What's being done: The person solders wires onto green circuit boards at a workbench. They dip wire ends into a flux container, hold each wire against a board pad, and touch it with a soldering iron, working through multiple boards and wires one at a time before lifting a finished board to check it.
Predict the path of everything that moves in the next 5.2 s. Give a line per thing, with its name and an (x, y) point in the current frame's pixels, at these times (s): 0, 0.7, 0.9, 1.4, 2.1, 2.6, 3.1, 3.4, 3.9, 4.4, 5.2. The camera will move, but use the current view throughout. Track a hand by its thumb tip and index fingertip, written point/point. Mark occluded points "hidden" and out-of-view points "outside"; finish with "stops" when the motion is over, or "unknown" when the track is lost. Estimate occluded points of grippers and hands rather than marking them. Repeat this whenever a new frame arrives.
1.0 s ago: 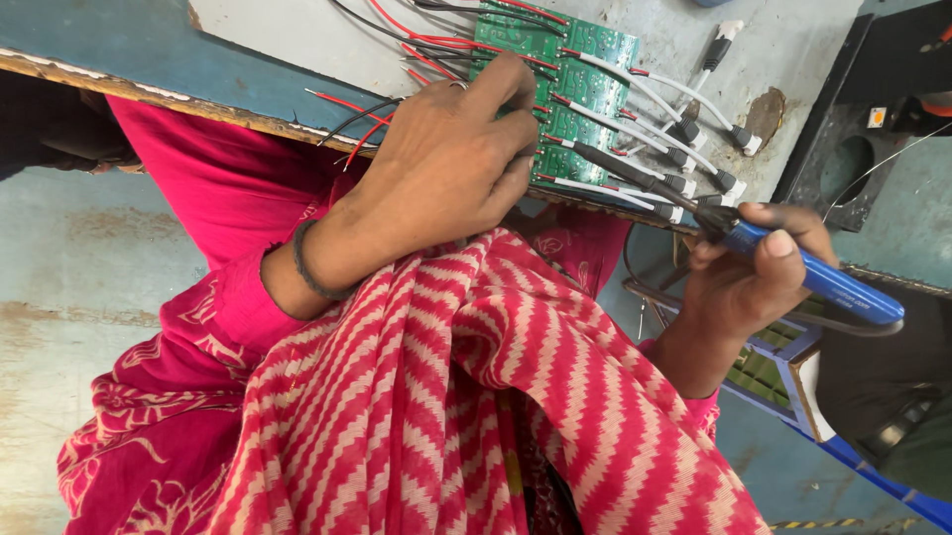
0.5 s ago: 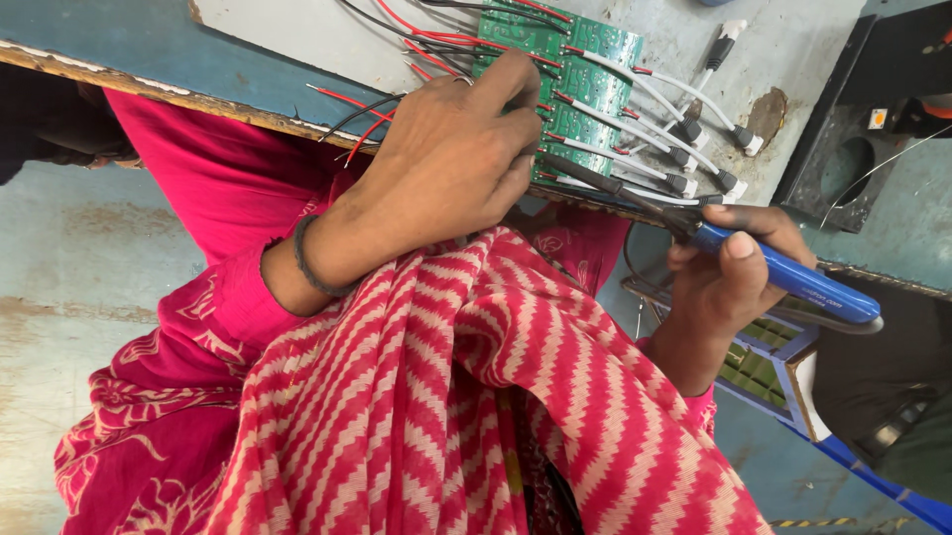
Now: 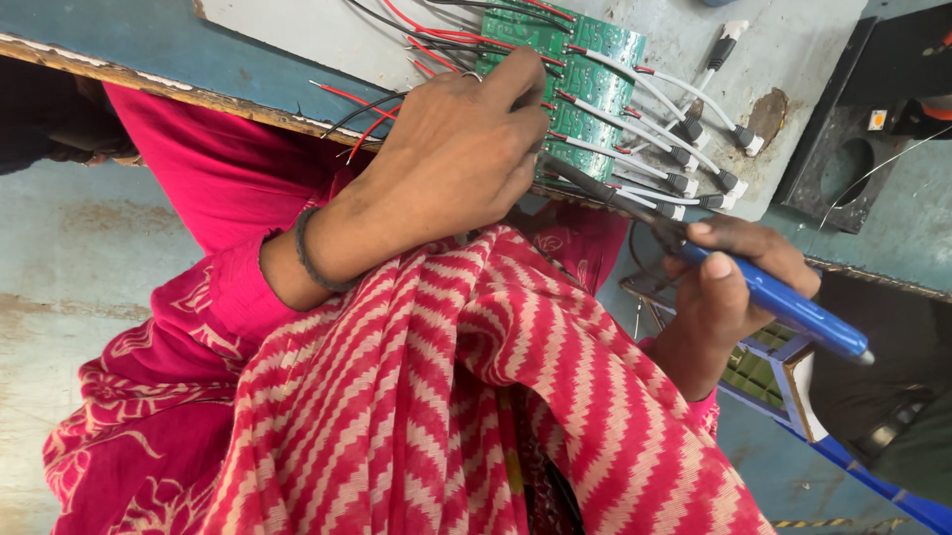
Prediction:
blue-handled soldering iron: (705, 256) (706, 253) (701, 251) (716, 257) (694, 251) (714, 256) (736, 260) (923, 308) outside hidden hidden
left hand: (526, 155)/(512, 140) (522, 152)/(508, 137) (524, 148)/(508, 136) (523, 149)/(512, 131) (524, 148)/(513, 130) (522, 149)/(511, 132) (522, 154)/(506, 139) (517, 168)/(500, 153) (514, 172)/(498, 155) (519, 169)/(508, 150) (517, 178)/(506, 160)
right hand: (723, 260)/(731, 239) (731, 258)/(724, 234) (725, 255)/(713, 234) (738, 262)/(767, 241) (717, 257)/(727, 236) (745, 265)/(740, 239) (775, 273)/(785, 252) outside/(950, 307) outside (941, 248)/(943, 227) unknown

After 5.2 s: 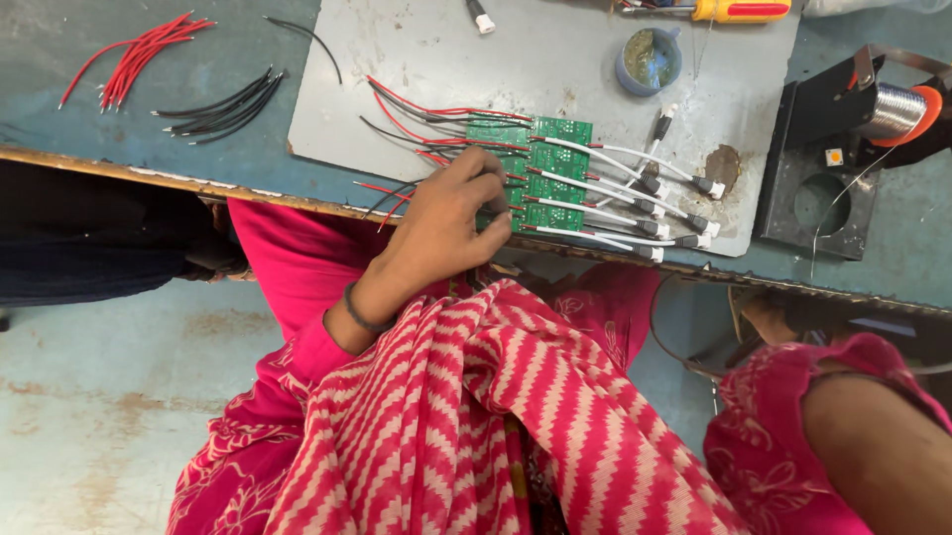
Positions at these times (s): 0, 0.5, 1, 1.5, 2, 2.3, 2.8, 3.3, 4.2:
green circuit board panel with wires: (524, 174) (524, 174) (524, 174) (524, 174) (529, 174) (523, 180) (520, 171) (514, 136) (587, 192)
left hand: (505, 223)/(494, 210) (446, 175)/(445, 145) (447, 137)/(449, 83) (486, 181)/(476, 104) (491, 167)/(480, 102) (488, 132)/(484, 123) (469, 133)/(467, 129) (439, 116)/(441, 98) (511, 262)/(538, 173)

